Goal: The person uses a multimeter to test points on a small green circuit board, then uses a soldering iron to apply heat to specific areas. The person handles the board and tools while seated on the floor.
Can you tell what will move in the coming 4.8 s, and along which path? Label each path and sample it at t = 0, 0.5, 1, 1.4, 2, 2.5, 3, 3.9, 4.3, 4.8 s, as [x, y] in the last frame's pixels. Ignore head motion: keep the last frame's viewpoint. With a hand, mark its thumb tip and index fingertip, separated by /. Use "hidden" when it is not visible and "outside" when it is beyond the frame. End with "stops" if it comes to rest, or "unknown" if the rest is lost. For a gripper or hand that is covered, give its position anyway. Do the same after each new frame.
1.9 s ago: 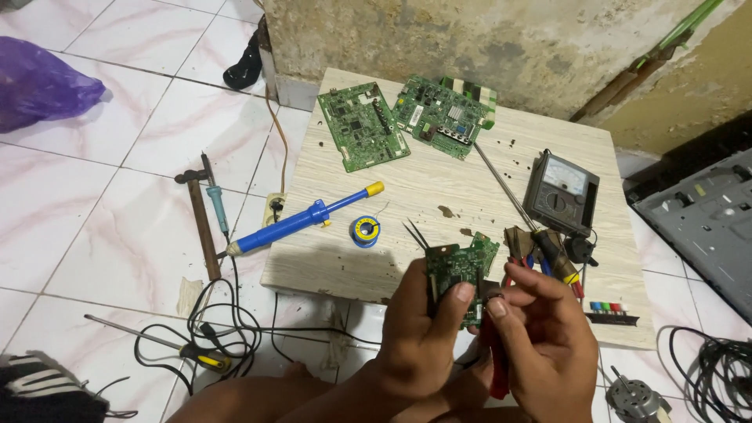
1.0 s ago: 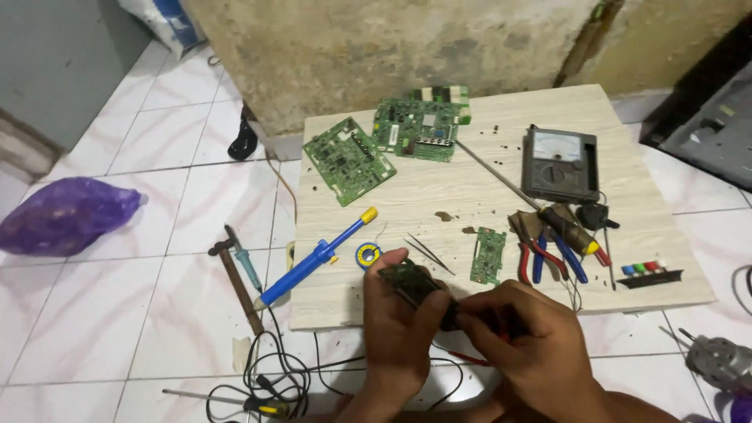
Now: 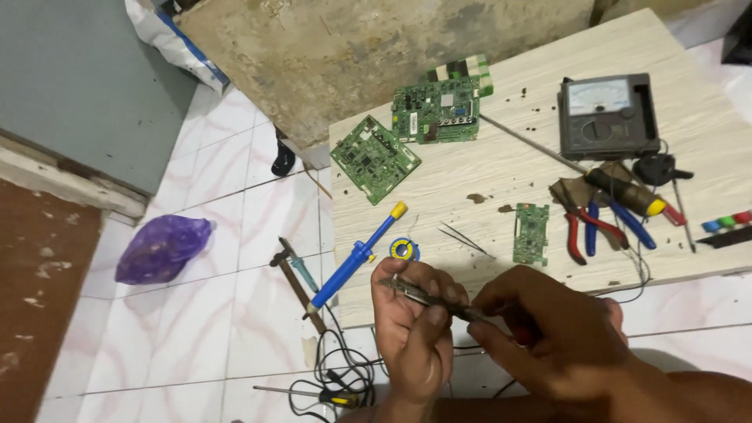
small green circuit board with copper corner pads: [430, 301] [414, 310] [414, 313] [413, 313] [420, 314] [454, 298] [440, 315] [447, 317] [455, 302] [449, 298]
red utility knife: hidden hidden hidden hidden hidden [561, 342] [544, 352] [548, 352] [541, 331] [535, 331]
left hand: [442, 309]/[403, 262] [442, 322]/[398, 276] [439, 324]/[396, 276] [438, 325]/[395, 278] [446, 325]/[402, 280] [446, 302]/[435, 254] [439, 317]/[430, 273] [445, 319]/[442, 272] [449, 299]/[439, 261] [444, 299]/[435, 264]
right hand: [485, 339]/[489, 313] [487, 343]/[473, 324] [482, 342]/[472, 328] [483, 345]/[478, 332] [482, 341]/[481, 328] [517, 294]/[506, 293] [528, 285]/[528, 287] [531, 286]/[523, 281] [546, 289]/[550, 266] [524, 289]/[527, 273]

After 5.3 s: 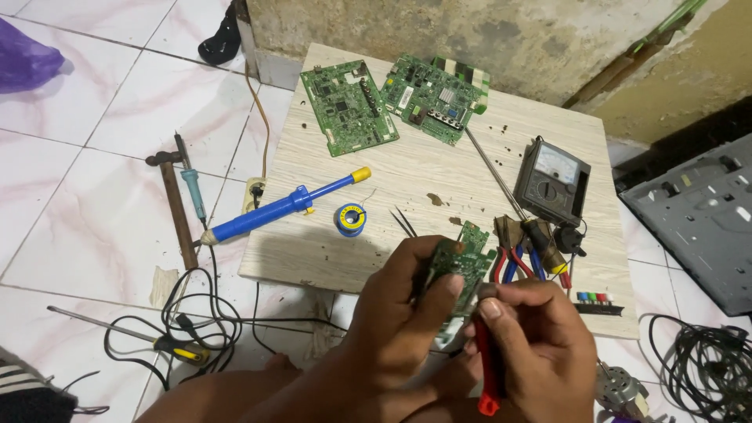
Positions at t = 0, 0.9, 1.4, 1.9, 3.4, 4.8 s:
small green circuit board with copper corner pads: [456, 291] [432, 293] [421, 278] [447, 297] [432, 299] [446, 300]
red utility knife: [488, 355] [469, 363] [474, 372] [489, 363] [475, 367] [485, 359]
left hand: [456, 289]/[462, 256] [437, 273]/[433, 264] [419, 253]/[413, 260] [448, 277]/[450, 281] [436, 274]/[436, 270] [449, 278]/[452, 267]
right hand: [492, 311]/[496, 301] [470, 314]/[472, 312] [477, 337]/[481, 333] [496, 309]/[503, 311] [471, 317]/[476, 316] [488, 308]/[496, 305]

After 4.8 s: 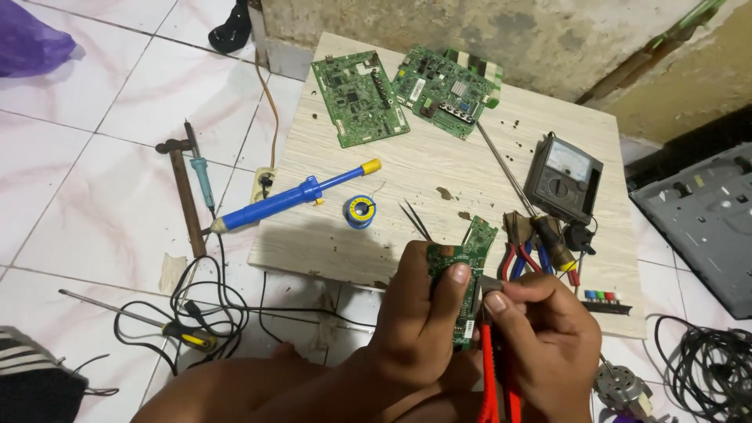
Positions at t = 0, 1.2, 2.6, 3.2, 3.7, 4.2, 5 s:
small green circuit board with copper corner pads: [456, 296] [449, 286] [441, 274] [450, 285] [446, 282] [439, 282] [429, 272]
red utility knife: [492, 356] [491, 353] [495, 353] [485, 353] [479, 357] [476, 354] [471, 372]
left hand: [460, 274]/[463, 263] [449, 262]/[454, 256] [438, 253]/[440, 248] [451, 265]/[451, 251] [450, 263]/[446, 247] [444, 258]/[444, 247] [450, 275]/[430, 247]
right hand: [497, 305]/[505, 302] [500, 302]/[505, 299] [502, 303]/[509, 301] [489, 304]/[498, 302] [479, 307]/[484, 304] [476, 307]/[484, 305] [460, 318]/[466, 310]

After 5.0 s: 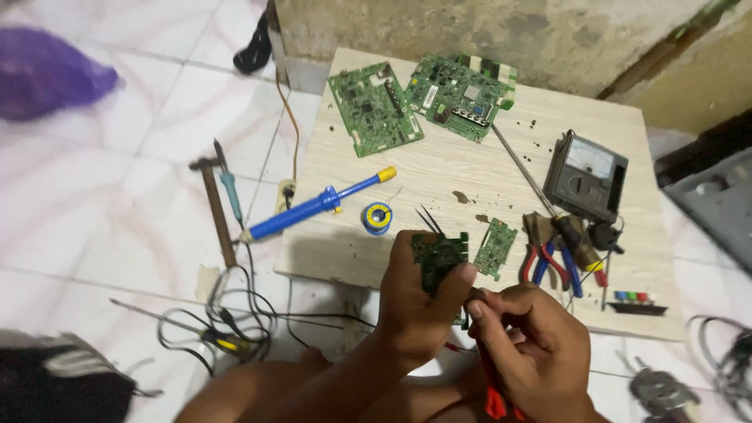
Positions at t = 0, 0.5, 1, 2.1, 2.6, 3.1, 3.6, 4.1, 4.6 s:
small green circuit board with copper corner pads: [443, 273] [436, 258] [448, 270] [450, 273] [442, 254] [476, 256] [470, 254] [392, 241] hidden
red utility knife: [489, 371] [482, 337] hidden hidden [501, 364] [504, 352] [497, 347] [550, 383] [552, 303]
left hand: [464, 275]/[444, 247] [442, 251]/[434, 224] [443, 272]/[426, 248] [466, 283]/[436, 251] [451, 273]/[453, 247] [484, 283]/[479, 274] [475, 280]/[469, 270] [403, 262]/[409, 234] unknown
right hand: [477, 317]/[482, 310] [452, 319]/[460, 307] [458, 320]/[461, 299] [442, 325]/[454, 315] [475, 294]/[481, 277] [490, 292]/[502, 280] [487, 289]/[496, 278] [520, 298]/[537, 256] [529, 296]/[528, 281]

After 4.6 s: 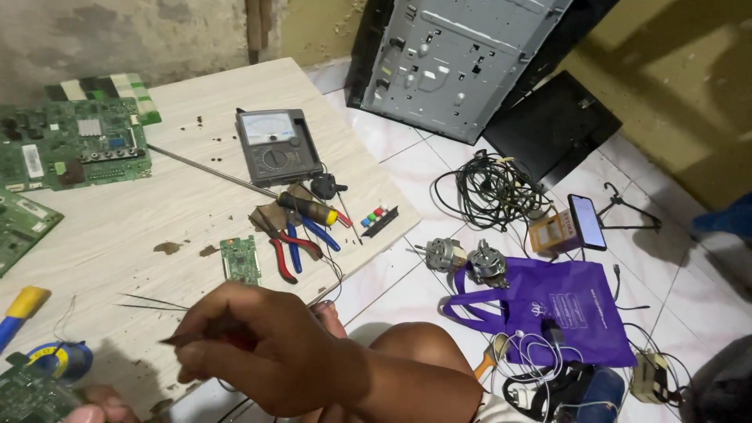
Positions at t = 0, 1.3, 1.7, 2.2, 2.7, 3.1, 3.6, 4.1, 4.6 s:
small green circuit board with copper corner pads: hidden [100, 412] [108, 410] [89, 410] [99, 385] [97, 398] [85, 422] outside [62, 411]
red utility knife: [229, 338] hidden hidden outside [223, 384] [253, 381] [252, 381] [250, 383] [255, 374]
thin small connector strip: hidden hidden hidden hidden [161, 350] [186, 346] [197, 350] [196, 353] [192, 344]
right hand: [194, 360]/[189, 343] [176, 406]/[170, 383] [179, 405]/[170, 385] [173, 399]/[167, 390] [210, 319]/[189, 294] [225, 331]/[206, 306] [229, 328]/[227, 317] [234, 328]/[230, 315] [236, 311]/[234, 303]

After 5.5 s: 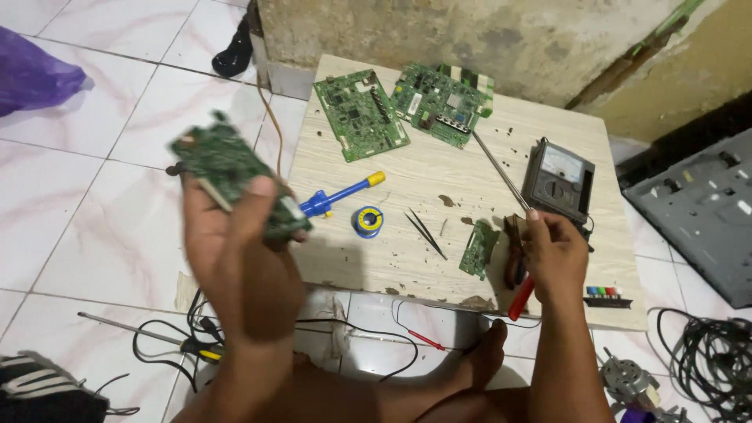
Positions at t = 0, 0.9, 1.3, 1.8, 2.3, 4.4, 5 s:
small green circuit board with copper corner pads: [239, 182] outside outside outside outside outside [246, 372]
red utility knife: [524, 291] [471, 250] [478, 245] stops
blue desoldering pump with yellow cap: [315, 204] [315, 204] [315, 204] [315, 207] [449, 174] [454, 181] [454, 181]
soldering iron with light blue handle: [207, 191] [207, 191] [207, 191] [207, 191] [207, 191] hidden [553, 348]
left hand: [261, 191]/[243, 147] outside outside outside outside outside [244, 360]/[231, 318]
right hand: [532, 215]/[528, 218] [448, 195]/[466, 189] [329, 211]/[331, 194] [277, 238]/[256, 221] [418, 177]/[408, 159] [559, 263]/[527, 250] [578, 369]/[579, 347]

